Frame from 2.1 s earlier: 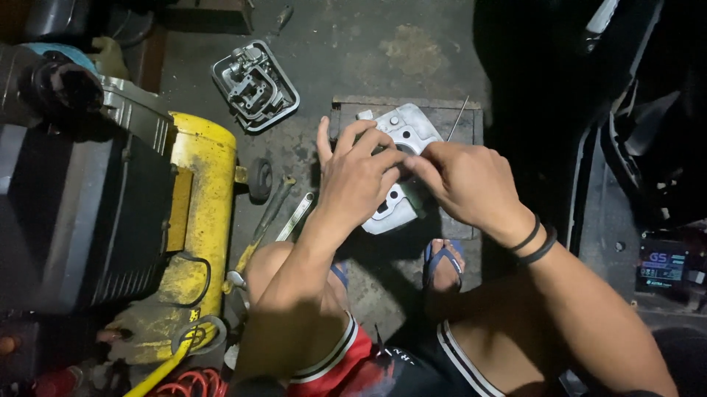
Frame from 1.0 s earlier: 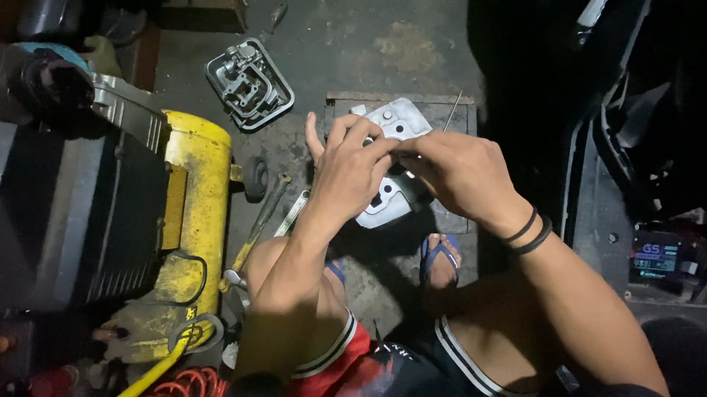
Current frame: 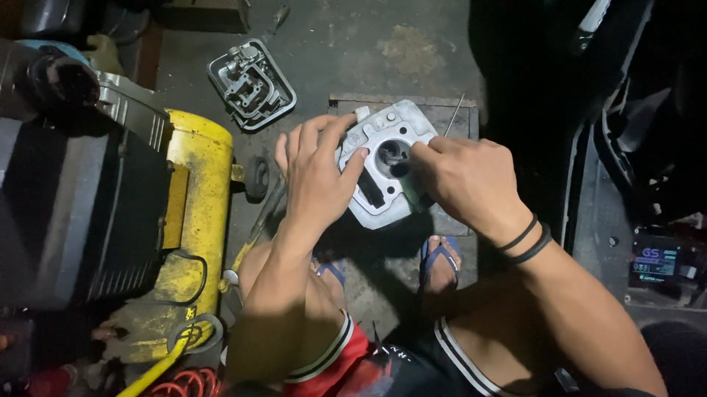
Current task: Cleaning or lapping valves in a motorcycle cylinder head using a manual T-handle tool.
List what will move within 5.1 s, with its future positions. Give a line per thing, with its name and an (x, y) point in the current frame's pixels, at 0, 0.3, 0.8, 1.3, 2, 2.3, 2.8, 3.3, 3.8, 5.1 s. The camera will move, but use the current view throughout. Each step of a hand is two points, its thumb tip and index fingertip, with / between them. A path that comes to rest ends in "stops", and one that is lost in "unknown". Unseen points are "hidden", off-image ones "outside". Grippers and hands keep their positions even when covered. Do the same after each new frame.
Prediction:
left hand: (364, 149)/(353, 117) (364, 150)/(350, 117) (361, 160)/(355, 132) (364, 164)/(357, 133) (367, 162)/(355, 131) (367, 163)/(355, 132) (372, 169)/(357, 133) (370, 172)/(355, 134) stops
right hand: (423, 155)/(421, 154) (418, 158)/(413, 157) (427, 156)/(424, 151) (428, 159)/(420, 153) (429, 155)/(430, 161) (424, 156)/(424, 157) (427, 156)/(426, 157) (429, 157)/(425, 159) (432, 157)/(432, 166) (427, 157)/(425, 162)

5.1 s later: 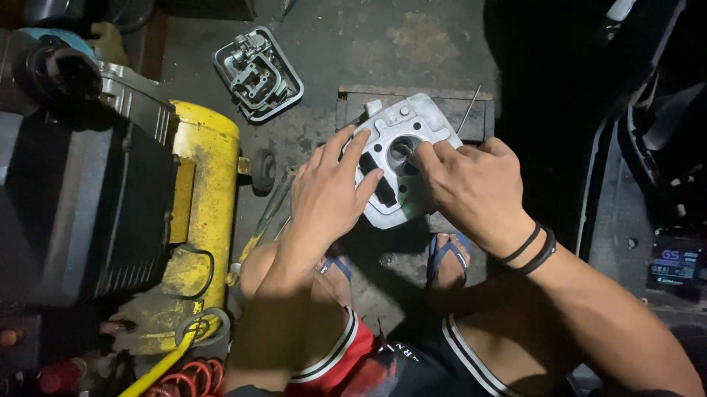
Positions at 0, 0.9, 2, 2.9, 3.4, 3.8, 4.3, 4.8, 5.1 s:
small twisted wire brush: (408, 152) (423, 152) (417, 153) (417, 152) (407, 157) (414, 152) (464, 122) (436, 118) (436, 115)
left hand: (377, 171)/(364, 131) (378, 173)/(365, 132) (378, 172)/(365, 132) (378, 172)/(364, 132) (378, 170)/(364, 130) (376, 171)/(363, 131) (378, 168)/(359, 127) (369, 153)/(334, 130) (370, 147)/(340, 133)
right hand: (438, 153)/(435, 159) (456, 140)/(469, 164) (436, 146)/(443, 152) (434, 150)/(447, 158) (426, 154)/(435, 156) (430, 160)/(439, 152) (473, 126)/(476, 138) (458, 123)/(456, 139) (451, 130)/(448, 144)

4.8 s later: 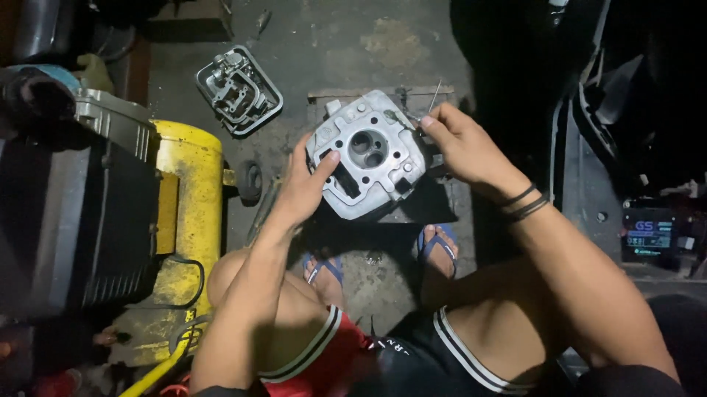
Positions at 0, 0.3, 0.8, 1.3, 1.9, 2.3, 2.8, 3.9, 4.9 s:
finned aluminium cylinder head: (367, 154) (367, 156) (370, 160) (368, 154) (360, 156) (369, 158) (398, 176) (391, 178) (363, 160)
small twisted wire brush: (407, 118) (406, 115) (432, 111) (427, 117) (415, 119) (490, 100) (506, 77) (482, 212) (433, 141)
left hand: (345, 153)/(315, 136) (345, 147)/(320, 138) (351, 174)/(313, 141) (351, 182)/(313, 143) (334, 182)/(301, 145) (357, 197)/(318, 154) (389, 220)/(367, 189) (394, 213)/(369, 161) (308, 112)/(314, 112)
right hand: (426, 121)/(428, 136) (420, 127)/(420, 141) (446, 125)/(441, 135) (442, 128)/(440, 139) (433, 128)/(428, 142) (502, 108)/(511, 102) (515, 102)/(530, 98) (477, 217)/(477, 211) (417, 162)/(437, 129)

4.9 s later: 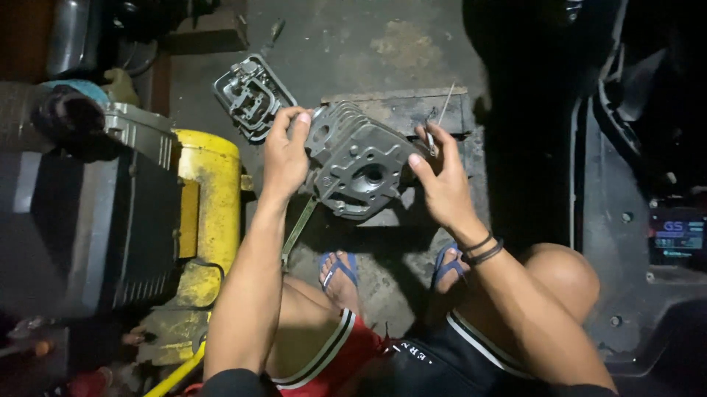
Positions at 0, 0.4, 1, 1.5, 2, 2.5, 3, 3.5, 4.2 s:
finned aluminium cylinder head: (360, 160) (356, 152) (349, 143) (353, 139) (371, 157) (385, 165) (384, 175) (379, 180) (372, 173)
small twisted wire brush: (429, 138) (423, 118) (407, 109) (412, 105) (463, 110) (478, 118) (470, 128) (456, 107) (449, 110)
left hand: (304, 117)/(311, 116) (306, 112)/(311, 111) (336, 136)/(299, 95) (330, 119)/(306, 102) (333, 128)/(326, 124) (338, 133)/(341, 145) (347, 138)/(338, 138) (344, 143)/(334, 139) (392, 204)/(363, 156)
right hand: (413, 159)/(432, 125) (415, 133)/(432, 103) (387, 118)/(406, 92) (415, 112)/(416, 95) (466, 138)/(466, 98) (454, 156)/(481, 102) (443, 152)/(467, 112) (439, 143)/(448, 101) (435, 146)/(440, 103)

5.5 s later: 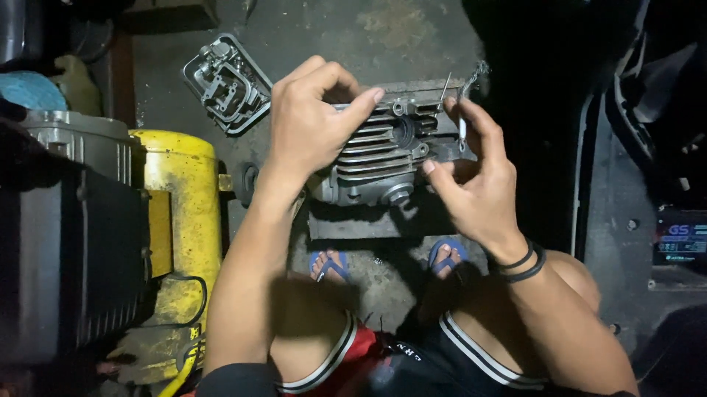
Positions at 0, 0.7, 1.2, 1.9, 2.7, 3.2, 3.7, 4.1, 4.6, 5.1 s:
finned aluminium cylinder head: (381, 149) (385, 151) (389, 133) (391, 129) (389, 131) (389, 136) (384, 139) (384, 143) stops
small twisted wire brush: (465, 105) (449, 106) (456, 131) (437, 177) (412, 207) stops
long metal T-handle tool: (444, 93) (444, 93) (444, 93) (444, 93) (448, 97) (511, 109) (570, 133) (519, 133) (530, 136) (512, 127)
left hand: (378, 96)/(354, 99) (392, 206)/(367, 103) (380, 155)/(376, 63) (386, 127)/(374, 50) (380, 131)/(371, 58) (379, 141)/(371, 67) (377, 148)/(368, 73) (377, 154)/(368, 81) (377, 157)/(371, 83) (380, 160)/(371, 85)
right hand: (434, 168)/(465, 103) (434, 165)/(468, 103) (432, 176)/(461, 113) (473, 175)/(476, 165) (459, 146)/(462, 151) (493, 127)/(494, 119) (589, 141)/(583, 122) (499, 142)/(490, 142) (459, 136)/(453, 141) (446, 132)/(445, 140)

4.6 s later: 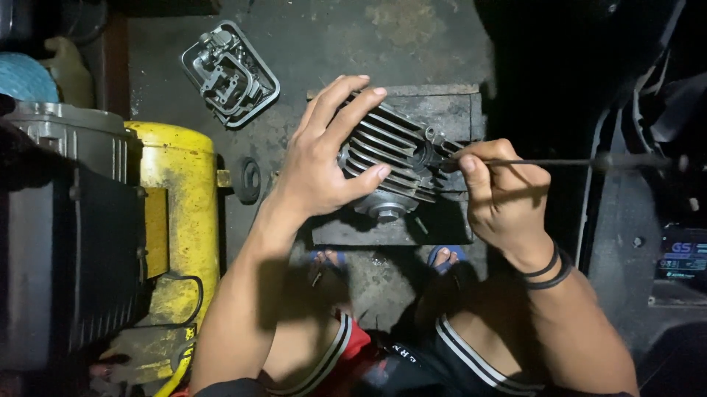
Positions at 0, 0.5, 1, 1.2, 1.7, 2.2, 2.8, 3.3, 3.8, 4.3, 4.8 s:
long metal T-handle tool: (552, 162) (534, 152) (524, 143) (523, 128) (522, 133) (515, 124) (528, 133) (531, 157) (506, 204) (505, 191) (483, 197)
right hand: (470, 152)/(464, 157) (458, 148)/(456, 155) (453, 146)/(453, 156) (457, 139)/(457, 151) (453, 142)/(454, 150) (445, 144)/(451, 150) (455, 142)/(456, 150) (449, 148)/(452, 153) (441, 169)/(444, 175) (441, 162)/(442, 170) (439, 156)/(444, 167)

